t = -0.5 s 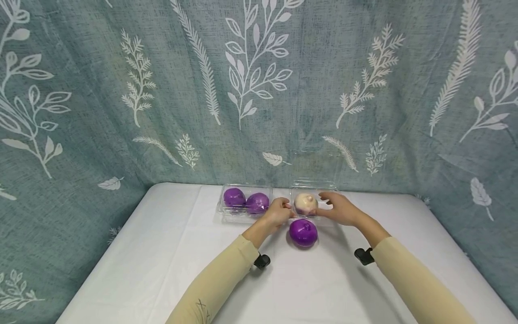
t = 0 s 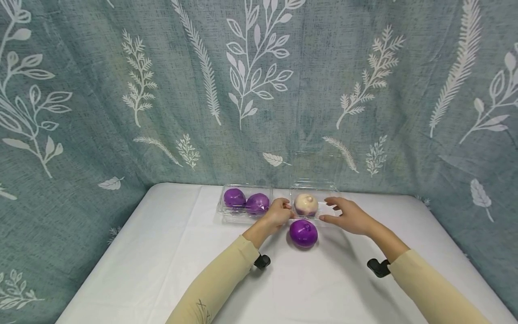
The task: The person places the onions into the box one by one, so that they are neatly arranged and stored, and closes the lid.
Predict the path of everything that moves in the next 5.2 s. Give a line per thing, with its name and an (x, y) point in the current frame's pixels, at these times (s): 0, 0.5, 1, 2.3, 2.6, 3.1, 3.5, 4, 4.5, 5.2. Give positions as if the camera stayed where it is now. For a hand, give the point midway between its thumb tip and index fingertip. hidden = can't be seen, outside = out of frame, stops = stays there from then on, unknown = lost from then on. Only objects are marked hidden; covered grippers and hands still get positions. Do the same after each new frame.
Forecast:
purple onion: (303, 233) (303, 233) (303, 233) (303, 234) (303, 235) (309, 235) (319, 223) (326, 210) (329, 204) (331, 201)
right hand: (326, 206) (328, 212) (323, 223) (310, 226) (309, 227) (316, 227) (325, 216) (331, 204) (333, 197) (333, 197)

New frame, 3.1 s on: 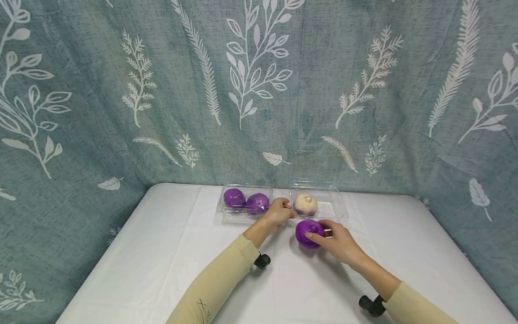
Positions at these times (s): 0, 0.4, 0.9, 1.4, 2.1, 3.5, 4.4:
purple onion: (309, 234) (319, 222) (325, 210) (328, 203) (330, 200) (327, 204) (327, 204)
right hand: (315, 226) (324, 215) (331, 204) (333, 197) (332, 196) (336, 187) (345, 164)

